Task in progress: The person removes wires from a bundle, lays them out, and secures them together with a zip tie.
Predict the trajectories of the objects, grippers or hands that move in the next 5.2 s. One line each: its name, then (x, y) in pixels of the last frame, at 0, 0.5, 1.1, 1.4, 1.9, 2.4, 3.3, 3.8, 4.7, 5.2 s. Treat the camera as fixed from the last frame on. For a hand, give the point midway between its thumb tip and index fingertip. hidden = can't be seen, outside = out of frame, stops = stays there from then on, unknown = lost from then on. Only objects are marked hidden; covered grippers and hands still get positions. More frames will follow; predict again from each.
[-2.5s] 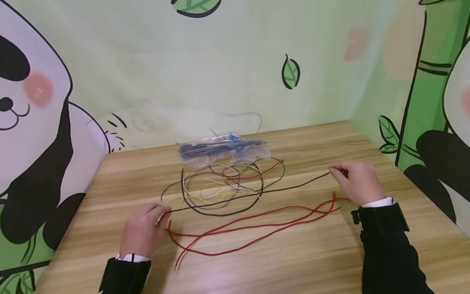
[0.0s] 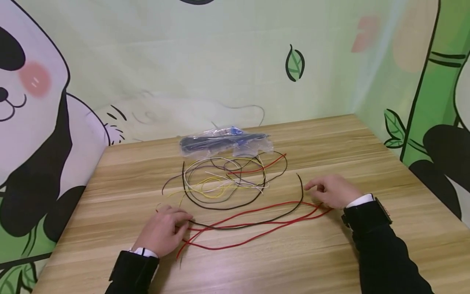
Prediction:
black wire: (251, 224) (249, 226) (248, 215) (247, 196) (248, 200) (250, 214) (250, 208) stops
left hand: (192, 215) (192, 217) (191, 214) (189, 209) (187, 212) (193, 226) (188, 234) (187, 209) stops
right hand: (299, 187) (291, 195) (292, 195) (293, 190) (300, 185) (303, 200) (298, 200) (306, 179) (253, 192) (251, 191)

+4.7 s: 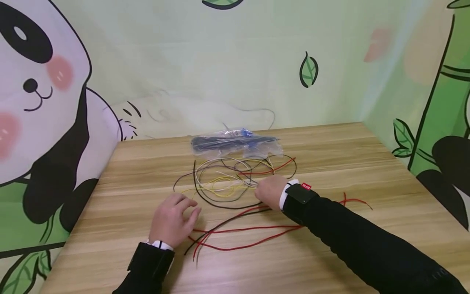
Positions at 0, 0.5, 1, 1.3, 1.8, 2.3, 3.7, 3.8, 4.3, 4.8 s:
black wire: (238, 208) (238, 207) (234, 197) (235, 197) (236, 197) (237, 191) (247, 185) (248, 184) (257, 181) (264, 193)
left hand: (198, 202) (199, 203) (205, 196) (204, 199) (202, 200) (196, 197) (186, 193) (185, 193) (178, 193) (185, 203)
right hand: (263, 193) (261, 192) (252, 187) (253, 189) (257, 188) (268, 181) (315, 170) (318, 170) (334, 167) (339, 177)

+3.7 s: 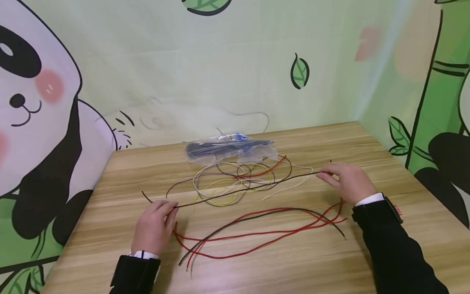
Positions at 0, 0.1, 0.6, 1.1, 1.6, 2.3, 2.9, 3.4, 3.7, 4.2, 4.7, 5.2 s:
black wire: (241, 190) (242, 189) (251, 185) (258, 198) (262, 223) (261, 227) (261, 220) stops
left hand: (179, 200) (178, 200) (171, 201) (178, 211) (179, 223) (179, 224) (181, 228) (181, 229) (183, 228) (180, 213) (173, 205) (179, 205)
right hand: (309, 172) (313, 172) (329, 169) (334, 179) (338, 188) (332, 196) (330, 194) (328, 191) (327, 189) (328, 186) (316, 177) (297, 178)

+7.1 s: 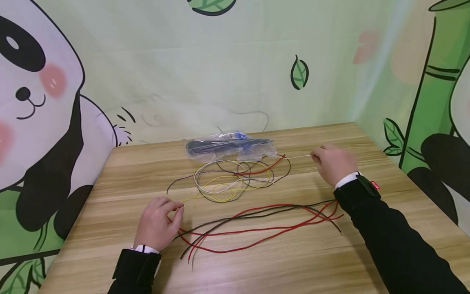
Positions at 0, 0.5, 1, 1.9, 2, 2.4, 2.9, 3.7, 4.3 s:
white wire: (303, 156) (264, 179) (233, 208) (235, 208) (236, 206) (238, 199) (244, 200) (253, 216) (255, 227)
left hand: (184, 202) (202, 203) (217, 208) (212, 211) (211, 211) (202, 207) (198, 207) (201, 218) (202, 220)
right hand: (303, 156) (264, 180) (238, 201) (247, 202) (250, 199) (268, 190) (284, 189) (301, 204) (301, 208)

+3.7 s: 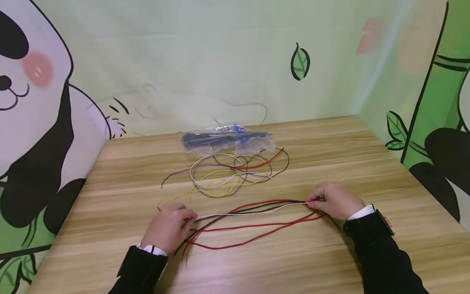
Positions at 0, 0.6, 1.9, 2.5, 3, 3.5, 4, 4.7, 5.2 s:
white wire: (250, 212) (252, 223) (254, 209) (255, 209) (255, 210) (255, 225) stops
left hand: (196, 214) (198, 216) (199, 219) (196, 216) (198, 221) (198, 219) (197, 211) (183, 196) (183, 197)
right hand: (299, 201) (299, 204) (305, 193) (308, 194) (306, 202) (305, 202) (306, 194) (274, 181) (230, 182)

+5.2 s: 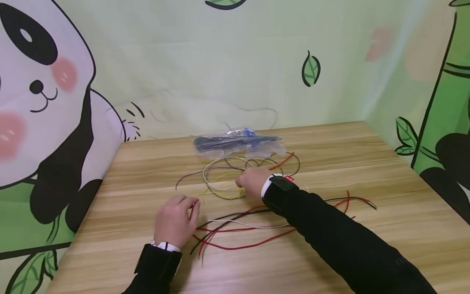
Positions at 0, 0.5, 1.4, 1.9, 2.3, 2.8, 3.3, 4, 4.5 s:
yellow wire: (229, 189) (231, 189) (224, 194) (227, 199) (228, 192) (232, 190) (236, 179) (248, 174) (253, 177)
white wire: (203, 171) (203, 171) (203, 171) (203, 171) (197, 178) stops
left hand: (198, 197) (204, 200) (216, 197) (208, 202) (203, 196) (194, 193) (185, 190) (169, 187) (165, 187)
right hand: (242, 184) (245, 182) (226, 190) (237, 192) (253, 188) (266, 180) (282, 167) (317, 156) (330, 162)

